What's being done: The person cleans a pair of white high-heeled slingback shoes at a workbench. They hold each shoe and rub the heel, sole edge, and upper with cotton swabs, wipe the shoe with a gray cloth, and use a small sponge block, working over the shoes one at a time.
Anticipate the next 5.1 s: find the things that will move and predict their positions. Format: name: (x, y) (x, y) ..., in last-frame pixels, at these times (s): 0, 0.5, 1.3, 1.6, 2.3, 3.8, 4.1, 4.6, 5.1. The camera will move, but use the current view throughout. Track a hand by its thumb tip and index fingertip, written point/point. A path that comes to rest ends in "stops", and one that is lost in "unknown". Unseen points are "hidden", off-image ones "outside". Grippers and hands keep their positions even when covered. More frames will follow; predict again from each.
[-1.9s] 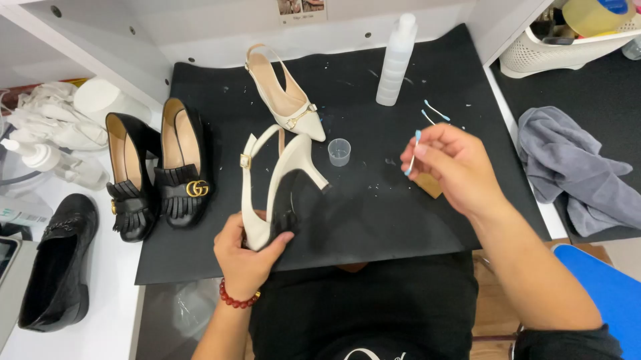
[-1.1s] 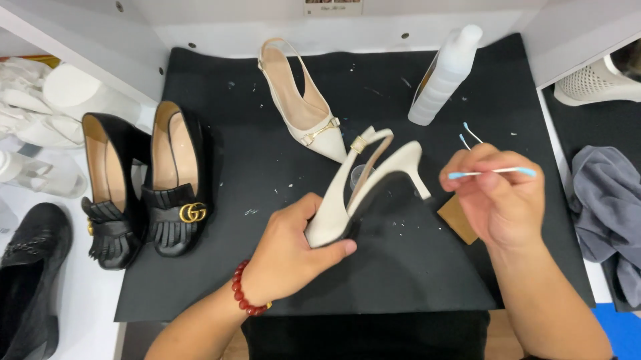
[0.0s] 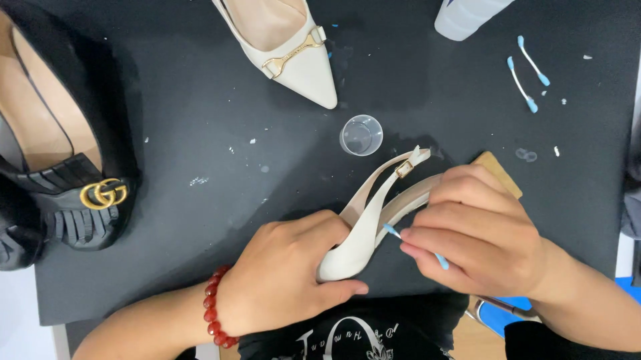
white slingback shoe: (369, 228) (365, 220) (362, 216) stops
blue-tipped cotton swab: (416, 246) (414, 242) (398, 248) (397, 251) (391, 244) (398, 220) (390, 234) (393, 229) (396, 235)
left hand: (358, 292)/(347, 245) (360, 290)/(341, 243) (360, 284)/(336, 242) (358, 284)/(333, 242) (358, 281)/(328, 243) (356, 282)/(328, 245) (357, 286)/(331, 247) stops
right hand: (402, 246)/(411, 230) (396, 238)/(402, 225) (392, 238)/(391, 221) (394, 249)/(387, 230) (404, 251)/(386, 225) (411, 236)/(389, 214) (404, 249)/(386, 227) (414, 239)/(394, 215) (410, 245)/(396, 228)

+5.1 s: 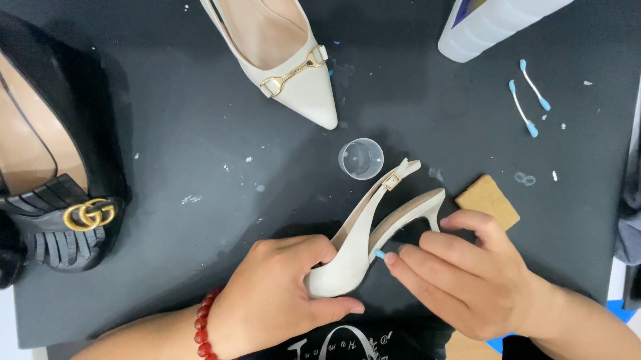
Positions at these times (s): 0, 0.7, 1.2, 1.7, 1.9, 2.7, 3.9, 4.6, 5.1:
white slingback shoe: (361, 240) (361, 235) (366, 237) (360, 240) (361, 239) (361, 236) (363, 234) (365, 237) (377, 302)
blue-tipped cotton swab: (395, 265) (417, 229) (415, 240) (405, 248) (391, 270) (421, 232) (451, 234) (447, 255) hidden
left hand: (355, 312)/(330, 271) (358, 305)/(330, 268) (360, 307)/(330, 273) (358, 309)/(331, 272) (359, 307)/(331, 271) (358, 303)/(330, 270) (357, 302)/(334, 269) (359, 303)/(336, 269) (345, 359)/outside
right hand: (408, 275)/(395, 258) (421, 238)/(413, 223) (428, 242)/(417, 227) (410, 257)/(404, 241) (398, 265)/(398, 252) (433, 236)/(418, 222) (442, 219)/(439, 213) (435, 216)/(438, 219) (542, 146)/(552, 136)

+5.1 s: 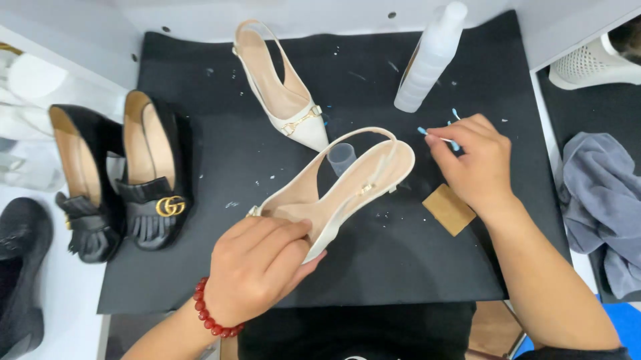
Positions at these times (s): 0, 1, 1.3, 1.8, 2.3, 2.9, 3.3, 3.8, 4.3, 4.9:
white slingback shoe: (330, 200) (332, 346) (337, 338) (330, 265) (344, 269) (341, 310) (335, 304) (332, 302) (336, 313) (344, 306)
blue-tipped cotton swab: (439, 138) (413, 163) (414, 166) (405, 159) stops
gray cloth: (603, 205) (603, 205) (603, 205) (602, 182) (531, 233) (368, 349) (381, 344) outside outside outside
left hand: (319, 252)/(299, 246) outside outside (321, 327)/(294, 312) (344, 330)/(312, 318) outside outside outside outside outside
right hand: (433, 138)/(434, 130) (404, 164)/(401, 157) (406, 165)/(404, 155) (569, 184)/(601, 170) unknown

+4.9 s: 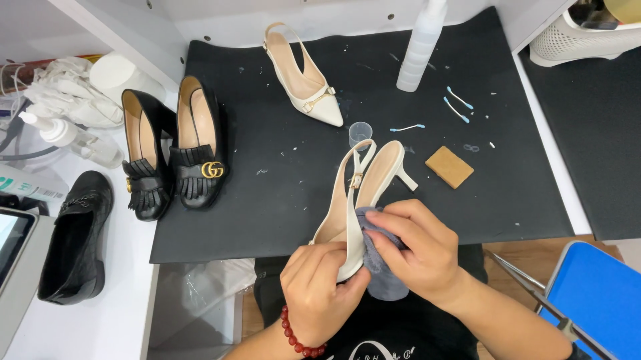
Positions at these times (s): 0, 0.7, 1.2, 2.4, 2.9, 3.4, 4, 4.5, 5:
white slingback shoe: (356, 210) (357, 216) (364, 227) (327, 251) (299, 228) (292, 183) (297, 110) (297, 116) (299, 129)
blue-tipped cotton swab: (407, 128) (407, 128) (407, 128) (407, 128) (407, 128) (407, 128) (407, 128) (397, 119) (356, 148)
gray cloth: (381, 258) (381, 255) (426, 221) (401, 288) (358, 291) (475, 188) (574, 102) (492, 89) hidden
left hand: (360, 259)/(348, 253) (370, 263)/(353, 260) (371, 268)/(361, 271) (316, 229)/(273, 214) (299, 223)/(290, 174) (302, 187)/(290, 149) (302, 96)/(302, 72) (297, 111)/(296, 95) (295, 113)/(310, 103)
right hand: (372, 226)/(376, 211) (378, 237)/(376, 220) (413, 181)/(424, 165) (410, 273)/(411, 270) (363, 291)/(369, 272) unknown

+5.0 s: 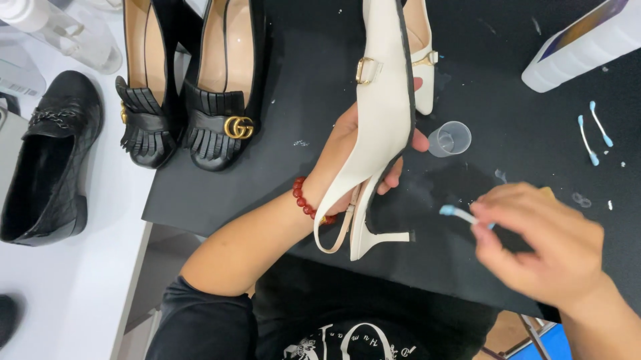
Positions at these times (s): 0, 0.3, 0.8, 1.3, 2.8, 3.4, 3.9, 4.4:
blue-tipped cotton swab: (468, 217) (408, 216) (377, 221) (373, 240) (398, 181) (393, 190) (393, 175) (389, 178)
left hand: (387, 107)/(412, 87) (382, 112)/(419, 97) (380, 113)/(417, 100) (387, 120)/(413, 103) (386, 117)/(402, 109) (384, 119)/(398, 115) (373, 117)/(388, 107) (379, 115)/(395, 115)
right hand: (478, 216)/(483, 201) (428, 223)/(426, 210) (388, 221)/(391, 208) (387, 235)/(387, 228) (407, 188)/(409, 177) (406, 194)/(408, 181) (405, 196)/(401, 180) (404, 196)/(399, 181)

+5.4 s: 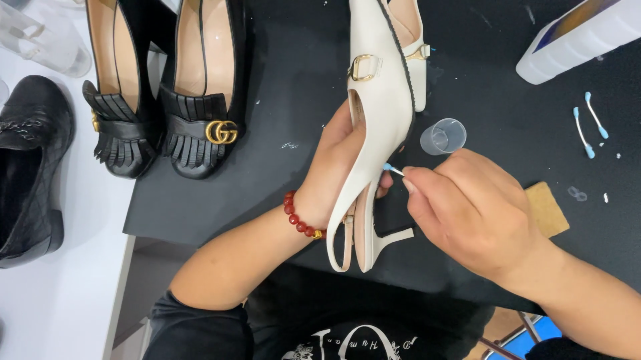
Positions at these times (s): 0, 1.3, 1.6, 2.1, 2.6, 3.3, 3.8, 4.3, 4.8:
blue-tipped cotton swab: (401, 173) (402, 180) (393, 188) (383, 195) (379, 224) (383, 212) (383, 217) (379, 219) (375, 239)
left hand: (373, 109)/(392, 103) (376, 113)/(373, 96) (377, 110)/(377, 103) (375, 114)/(388, 107) (379, 112)/(398, 113) (380, 113)/(398, 115) (377, 113)/(397, 113) (381, 112)/(400, 112) (376, 109)/(393, 113)
right hand: (415, 190)/(411, 173) (409, 198)/(410, 182) (406, 206)/(404, 190) (400, 217)/(394, 197) (396, 227)/(392, 213) (398, 237)/(392, 221) (399, 241)/(395, 225) (398, 243)/(391, 227) (393, 252)/(385, 233)

